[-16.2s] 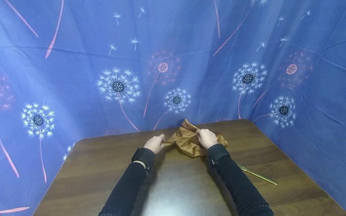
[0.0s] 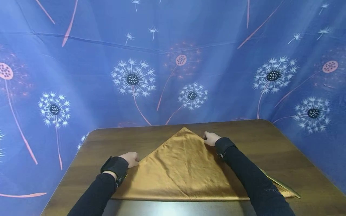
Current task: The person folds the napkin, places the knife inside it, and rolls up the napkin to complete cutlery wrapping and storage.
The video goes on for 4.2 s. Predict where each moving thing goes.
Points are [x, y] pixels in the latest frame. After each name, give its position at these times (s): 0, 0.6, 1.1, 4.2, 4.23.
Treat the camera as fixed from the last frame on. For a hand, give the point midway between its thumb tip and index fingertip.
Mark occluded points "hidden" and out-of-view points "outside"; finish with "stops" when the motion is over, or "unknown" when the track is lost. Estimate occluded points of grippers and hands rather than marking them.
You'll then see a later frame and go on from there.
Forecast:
left hand: [140, 164] [161, 149] [162, 147] [178, 198] [181, 201]
right hand: [207, 141] [244, 165] [277, 189] [195, 197] [192, 199]

